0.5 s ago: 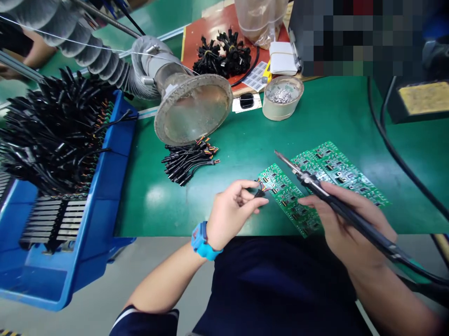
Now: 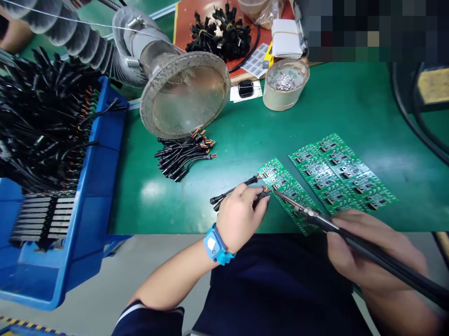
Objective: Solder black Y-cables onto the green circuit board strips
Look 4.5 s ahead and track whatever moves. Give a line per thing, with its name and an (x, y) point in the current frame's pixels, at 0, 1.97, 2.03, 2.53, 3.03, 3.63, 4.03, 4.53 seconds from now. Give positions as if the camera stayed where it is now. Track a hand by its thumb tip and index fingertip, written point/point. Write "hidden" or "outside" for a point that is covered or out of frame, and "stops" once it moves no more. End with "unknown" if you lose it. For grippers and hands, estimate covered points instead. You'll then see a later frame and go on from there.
soldering iron: (358, 244) (350, 230) (350, 229) (348, 226) (353, 220) (350, 221) (351, 222) (354, 218)

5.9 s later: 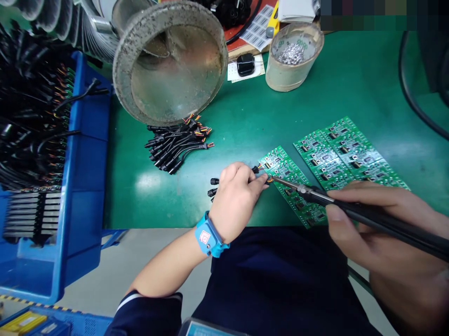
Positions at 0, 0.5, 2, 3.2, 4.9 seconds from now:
soldering iron: (358, 212) hidden (357, 203) (366, 207) hidden
left hand: (266, 185)/(268, 176) (268, 185)/(265, 176) (269, 187)/(266, 179) (270, 187)/(265, 180) (188, 143)/(184, 137)

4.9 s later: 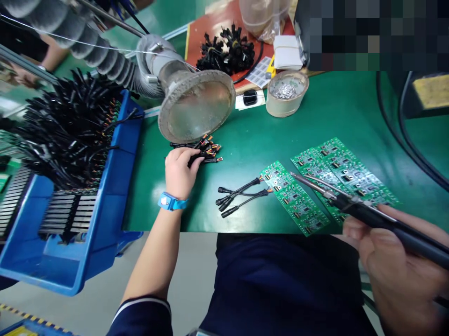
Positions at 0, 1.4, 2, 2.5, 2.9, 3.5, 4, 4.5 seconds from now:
soldering iron: hidden (334, 193) (337, 218) (378, 249) (371, 256) (366, 252) (362, 248) (363, 240)
black Y-cable: (195, 160) (276, 220) (261, 212) (253, 211) (255, 210) stops
left hand: (202, 156)/(199, 151) (300, 215)/(287, 206) (279, 204)/(281, 204) (273, 208)/(273, 199) stops

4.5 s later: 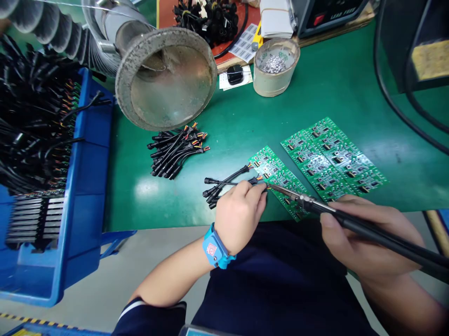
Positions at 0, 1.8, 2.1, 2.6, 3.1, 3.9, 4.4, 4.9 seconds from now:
soldering iron: (354, 224) hidden (351, 244) (345, 242) (353, 234) (349, 238) (348, 237) (348, 234)
black Y-cable: (246, 198) (249, 196) (249, 195) (242, 195) (241, 194) stops

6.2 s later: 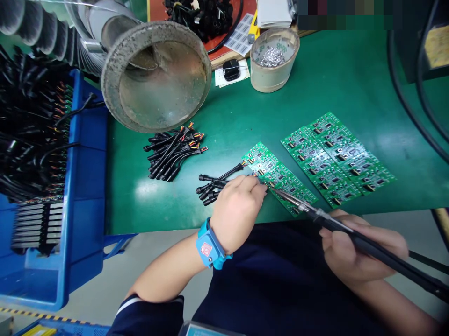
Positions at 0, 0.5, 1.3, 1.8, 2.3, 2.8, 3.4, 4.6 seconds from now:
soldering iron: hidden (355, 235) (354, 205) (333, 193) (322, 186) (329, 188) (342, 209) (363, 251)
black Y-cable: hidden hidden (220, 193) (267, 209) (272, 220) (263, 214) (244, 211) (250, 209)
left hand: (266, 192)/(266, 193) (253, 188)/(252, 173) (228, 194)/(231, 182) (272, 211)/(273, 207) (286, 208)/(282, 206) (287, 215)/(284, 205) (264, 194)/(260, 191) (266, 202)/(266, 192)

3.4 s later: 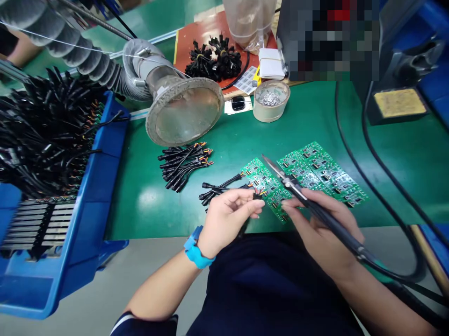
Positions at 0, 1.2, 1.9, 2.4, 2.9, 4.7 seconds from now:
soldering iron: (323, 216) (342, 254) (344, 246) (341, 245) (345, 238) (343, 232)
left hand: (263, 202)/(259, 200) (264, 212)/(264, 204) stops
right hand: (290, 209)/(302, 192) (315, 244)/(316, 245) (322, 241)/(324, 240) (316, 238)/(319, 232) (321, 234)/(327, 231) (323, 234)/(335, 220)

